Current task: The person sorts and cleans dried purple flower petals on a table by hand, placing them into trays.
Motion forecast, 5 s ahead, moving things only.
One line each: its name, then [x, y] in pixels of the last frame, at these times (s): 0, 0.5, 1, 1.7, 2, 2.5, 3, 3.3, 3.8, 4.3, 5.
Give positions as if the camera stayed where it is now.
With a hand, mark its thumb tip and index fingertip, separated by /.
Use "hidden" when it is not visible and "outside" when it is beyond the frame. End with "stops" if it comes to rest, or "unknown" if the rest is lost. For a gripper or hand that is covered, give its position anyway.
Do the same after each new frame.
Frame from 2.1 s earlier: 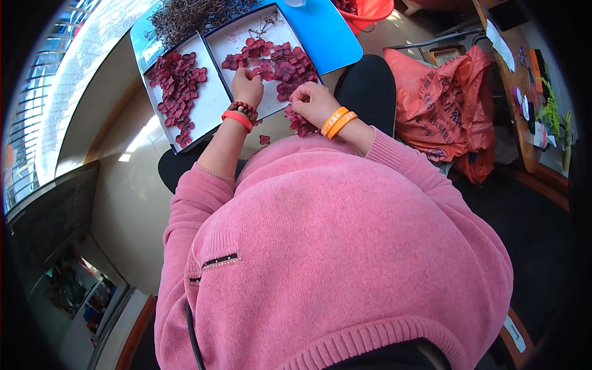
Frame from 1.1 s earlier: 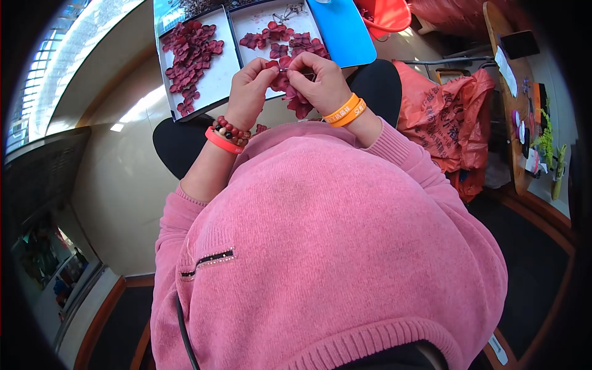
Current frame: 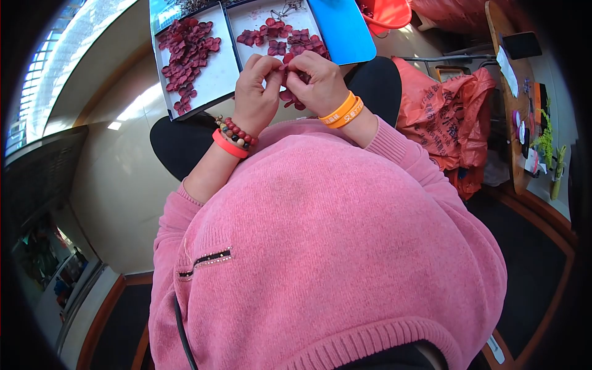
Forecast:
purple flower cluster: [292, 94] [293, 95] [296, 102] [297, 108] [295, 106] [291, 103] [288, 103] [289, 104] [294, 105] [292, 106] [305, 98]
small purple floret: [288, 61] [291, 63] [283, 74] [269, 74] [272, 77] [275, 75] [276, 75] [285, 69] [290, 64] [292, 68] [293, 59]
left hand: [282, 70]/[282, 68] [280, 78]/[285, 74] [273, 89]/[284, 79] [259, 75]/[268, 74] [264, 74]/[271, 74] [271, 73]/[277, 72] [272, 72]/[279, 74] [277, 76]/[281, 75] [282, 82]/[286, 75] [277, 88]/[284, 79] [283, 89]/[293, 71]
right hand: [289, 73]/[291, 69] [295, 78]/[294, 71] [294, 79]/[295, 77] [285, 86]/[284, 85] [285, 81]/[285, 82] [288, 81]/[288, 76] [289, 82]/[291, 78] [290, 83]/[291, 81] [292, 79]/[292, 73] [294, 81]/[288, 73] [302, 66]/[295, 68]

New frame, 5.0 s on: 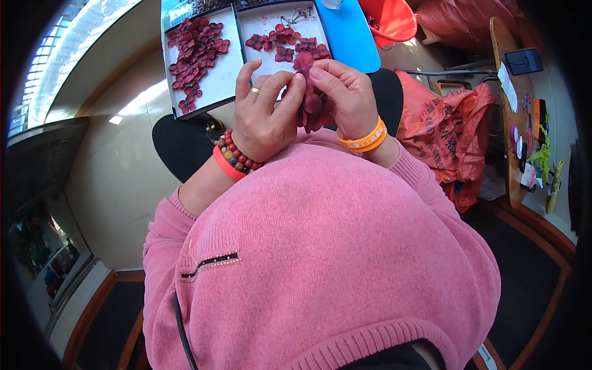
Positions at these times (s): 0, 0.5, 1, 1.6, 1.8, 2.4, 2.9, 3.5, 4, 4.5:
purple flower cluster: [314, 105] [307, 100] [310, 106] [313, 101] [310, 100] [302, 108] [311, 112] [301, 109] [309, 117] [306, 113]
small purple floret: [304, 67] [306, 64] [302, 67] [303, 69] [304, 66] [296, 72] [300, 80] stops
left hand: [292, 95]/[304, 78] [293, 70]/[292, 64] [295, 77]/[294, 72] [298, 78]/[304, 70] [298, 76]/[298, 68] [290, 85]/[289, 83] [291, 92]/[294, 82] [289, 91]/[287, 79] [288, 93]/[295, 85] [288, 90]/[288, 80]
right hand: [313, 74]/[306, 75] [310, 70]/[305, 70] [305, 69]/[297, 77] [306, 67]/[301, 81] [309, 66]/[304, 78] [300, 77]/[299, 86] [302, 78]/[299, 92] [299, 77]/[294, 83] stops

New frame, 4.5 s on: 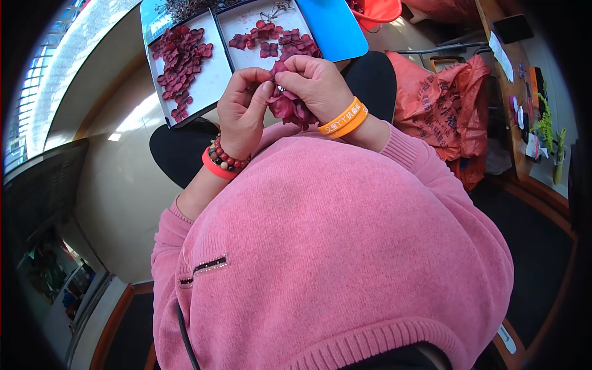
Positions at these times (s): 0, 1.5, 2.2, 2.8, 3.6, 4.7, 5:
purple flower cluster: [290, 105] [268, 122] [251, 104] [263, 91] [280, 91] [263, 74] [247, 70]
left hand: [269, 84]/[268, 74] [250, 111]/[245, 102] [238, 95]/[232, 89] [242, 79]/[238, 75] [265, 63]/[270, 62] [262, 99]/[264, 78] [258, 106]/[258, 93]
right hand: [277, 74]/[275, 78] [258, 93]/[256, 95] [251, 78]/[251, 83] [279, 89]/[266, 87] [304, 85]/[296, 83] [332, 24]/[256, 39] [315, 35]/[255, 46]

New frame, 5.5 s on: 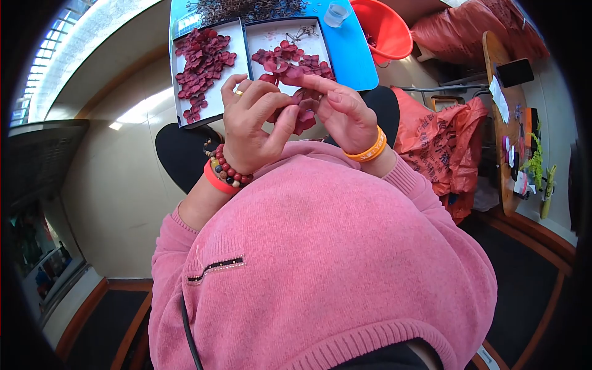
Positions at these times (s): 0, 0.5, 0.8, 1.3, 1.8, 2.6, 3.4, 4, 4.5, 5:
purple flower cluster: [299, 105] [297, 114] [297, 119] [302, 126] [295, 121] [316, 119] [313, 118] [306, 131] [313, 124] [312, 125]
small purple floret: [288, 70] [288, 70] [288, 70] [288, 70] [288, 70] [288, 70] [292, 72] [296, 80] [302, 87] [303, 87]
left hand: [291, 107]/[290, 102] [279, 86]/[278, 81] [281, 89]/[281, 87] [289, 99]/[291, 95] [285, 101]/[287, 108] [284, 77]/[281, 78] [291, 76]/[285, 75] [298, 86]/[292, 70] [302, 95]/[300, 80] [305, 96]/[303, 83]
right hand: [332, 94]/[297, 77] [314, 102]/[290, 88] [306, 101]/[291, 82] [295, 107]/[291, 96] [293, 108]/[293, 102] [320, 109]/[322, 109] [314, 108]/[317, 106] [304, 113]/[304, 110] [312, 98]/[313, 97] [313, 98]/[314, 97]

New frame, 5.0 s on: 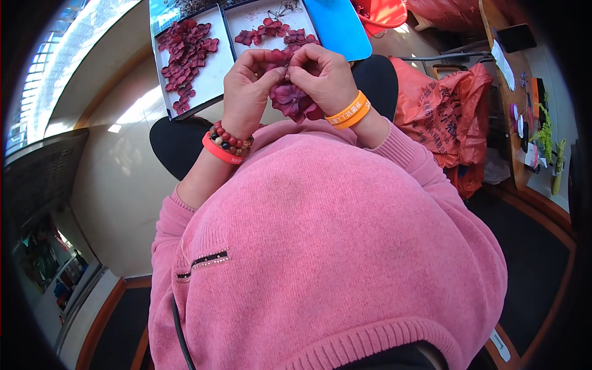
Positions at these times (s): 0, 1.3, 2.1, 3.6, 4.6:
left hand: [281, 68]/[278, 55] [277, 70]/[279, 65] [277, 73]/[274, 67] [277, 76]/[279, 67] [279, 79]/[282, 71]

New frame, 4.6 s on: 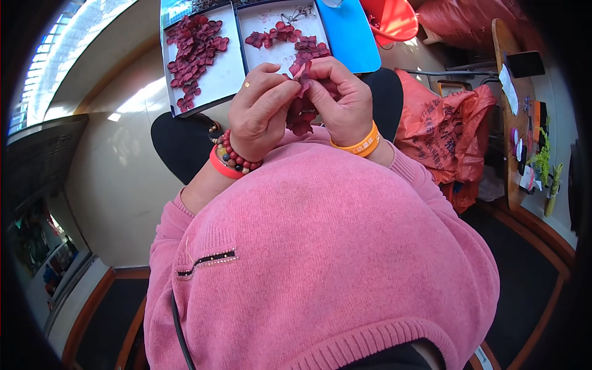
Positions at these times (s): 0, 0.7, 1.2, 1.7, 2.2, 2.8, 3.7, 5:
purple flower cluster: [302, 108] [293, 103] [302, 90] [307, 99] [289, 109] [274, 98] [274, 81] [294, 98]
left hand: [293, 93]/[298, 87] [288, 85]/[287, 79] [293, 82]/[296, 78] [292, 86]/[294, 82] [276, 83]/[279, 79] [258, 72]/[262, 70] [267, 84]/[273, 61] [276, 84]/[287, 74]
right hand: [308, 83]/[307, 77] [303, 82]/[299, 71] [301, 73]/[295, 80] [299, 77]/[289, 84] [290, 77]/[281, 80] [299, 46]/[290, 51] [285, 95]/[275, 86] [297, 95]/[297, 83]

